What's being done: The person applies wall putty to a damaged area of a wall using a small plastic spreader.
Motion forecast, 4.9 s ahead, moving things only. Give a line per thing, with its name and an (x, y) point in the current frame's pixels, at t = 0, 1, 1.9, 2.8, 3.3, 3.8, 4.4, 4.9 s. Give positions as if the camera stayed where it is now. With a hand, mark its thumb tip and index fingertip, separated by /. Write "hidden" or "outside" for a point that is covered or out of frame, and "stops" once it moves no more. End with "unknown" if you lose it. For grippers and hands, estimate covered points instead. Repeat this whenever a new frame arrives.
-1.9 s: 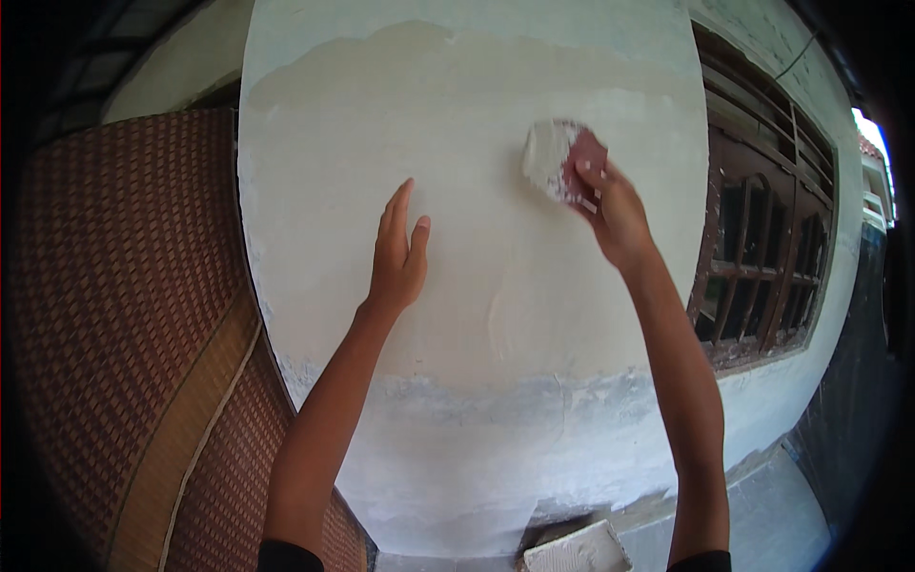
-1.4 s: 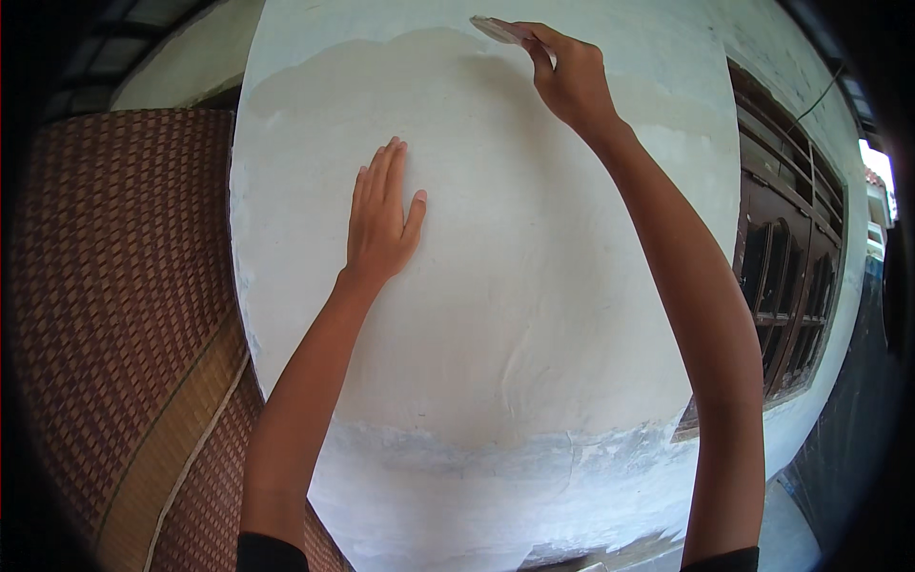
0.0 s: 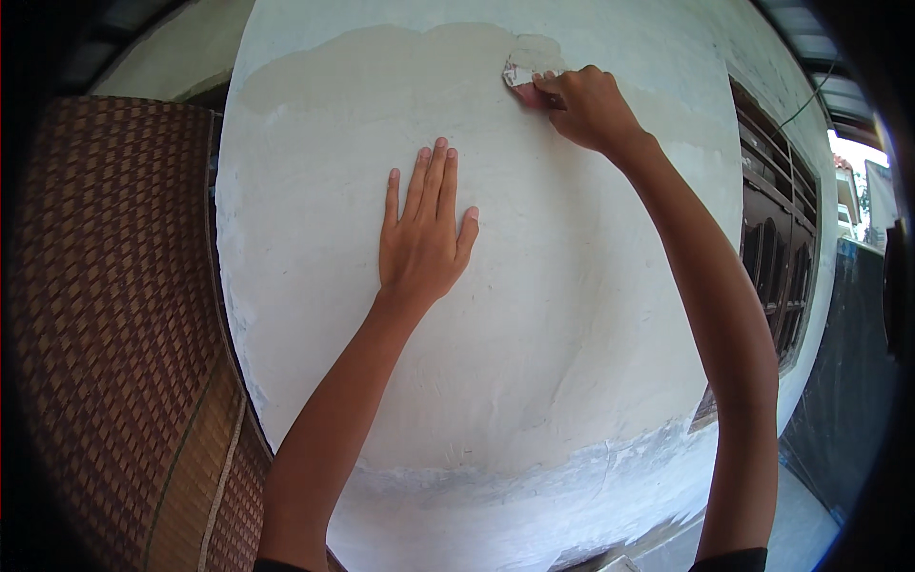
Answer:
small reddish plastic putty spreader: (526, 82) (570, 43) (579, 45) (600, 63) (581, 58) (571, 63) (565, 79) (610, 81)
right hand: (567, 105)/(539, 83) (574, 36)/(588, 48) (596, 40)/(595, 47) (603, 56)/(603, 66) (596, 53)/(593, 64) (584, 54)/(586, 63) (582, 70)/(589, 78) (619, 71)/(626, 85)

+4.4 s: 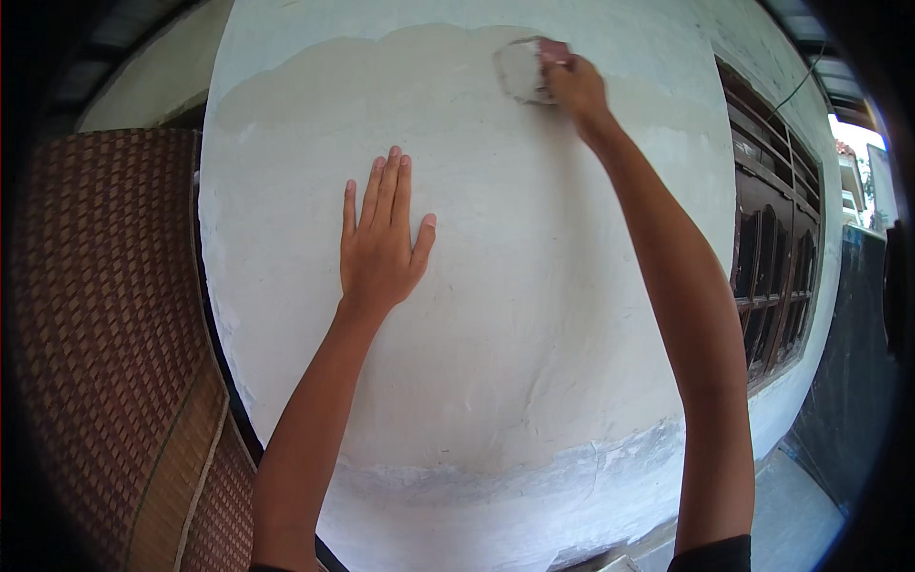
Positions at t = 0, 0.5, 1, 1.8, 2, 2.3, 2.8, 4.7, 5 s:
small reddish plastic putty spreader: (530, 69) (579, 67) (575, 55) (550, 60) (582, 69) (575, 69) (576, 49) (475, 55) (571, 73)
right hand: (546, 58)/(557, 66) (586, 55)/(598, 70) (590, 48)/(595, 65) (563, 50)/(568, 59) (589, 56)/(598, 68) (585, 61)/(596, 72) (587, 42)/(589, 56) (507, 38)/(519, 47) (571, 66)/(584, 80)

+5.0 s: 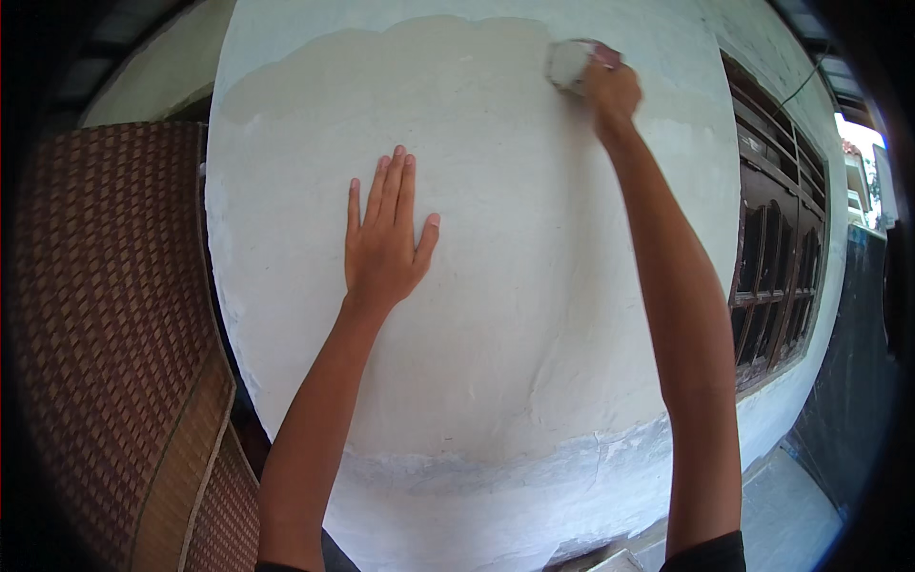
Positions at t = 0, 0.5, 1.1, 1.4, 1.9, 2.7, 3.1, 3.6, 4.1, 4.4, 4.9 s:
small reddish plastic putty spreader: (580, 64) (552, 64) (657, 165) (659, 328) (635, 483) outside outside outside outside outside outside
left hand: (430, 216)/(412, 158) (430, 227)/(411, 168) (433, 283)/(418, 234) (484, 346)/(471, 298) (550, 472)/(544, 437) outside outside outside outside outside outside
right hand: (580, 57)/(594, 71) (566, 56)/(578, 67) (679, 160)/(665, 162) (678, 322)/(662, 313) (648, 480)/(639, 473) outside outside outside outside outside outside

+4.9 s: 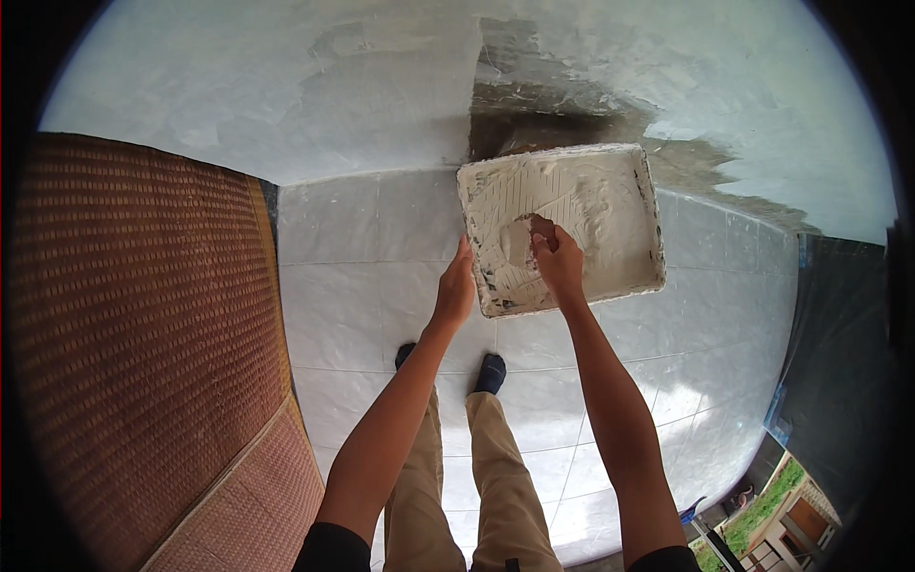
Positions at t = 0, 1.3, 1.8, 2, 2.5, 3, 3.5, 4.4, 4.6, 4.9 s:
small reddish plastic putty spreader: (525, 240) (499, 250) (526, 251) (552, 244) hidden hidden hidden hidden hidden hidden
left hand: (458, 255)/(457, 238) (455, 255)/(455, 235) (460, 242)/(457, 219) (461, 210)/(455, 181) unknown
right hand: (536, 236)/(541, 236) (506, 245)/(508, 241) (537, 246)/(531, 239) (563, 242)/(553, 229) unknown

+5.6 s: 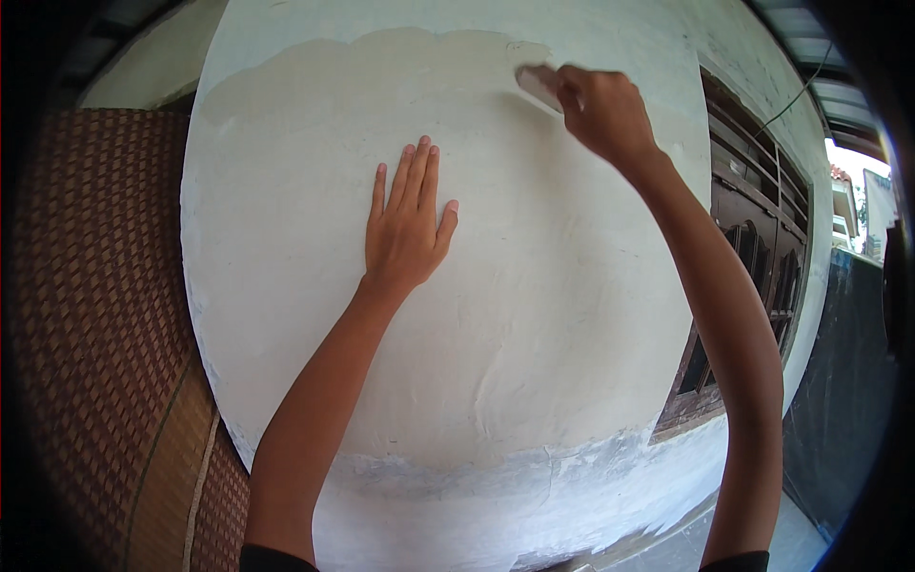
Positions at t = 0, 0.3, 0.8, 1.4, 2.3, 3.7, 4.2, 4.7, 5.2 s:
small reddish plastic putty spreader: (539, 84) (558, 46) (588, 46) (560, 35) (579, 54) (593, 87) (566, 51) (589, 76) (624, 83)
right hand: (559, 90)/(559, 80) (564, 36)/(573, 48) (595, 34)/(598, 45) (581, 33)/(585, 43) (599, 49)/(600, 59) (609, 79)/(615, 88) (581, 42)/(587, 50) (602, 62)/(610, 77) (634, 72)/(631, 84)

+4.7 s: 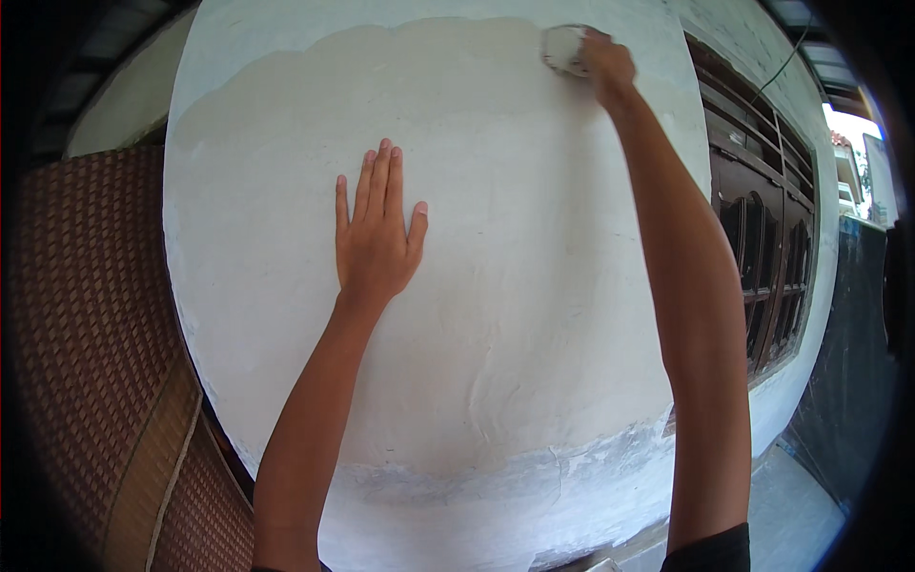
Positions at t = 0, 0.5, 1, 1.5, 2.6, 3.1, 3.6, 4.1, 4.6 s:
small reddish plastic putty spreader: (572, 50) (610, 54) (593, 40) (540, 24) (517, 43) (527, 47) (549, 56) (413, 59) (454, 60)
right hand: (584, 33)/(595, 49) (619, 40)/(618, 55) (606, 34)/(605, 42) (565, 15)/(564, 20) (539, 27)/(552, 39) (536, 31)/(552, 42) (558, 42)/(575, 53) (425, 38)/(449, 43) (475, 41)/(491, 47)

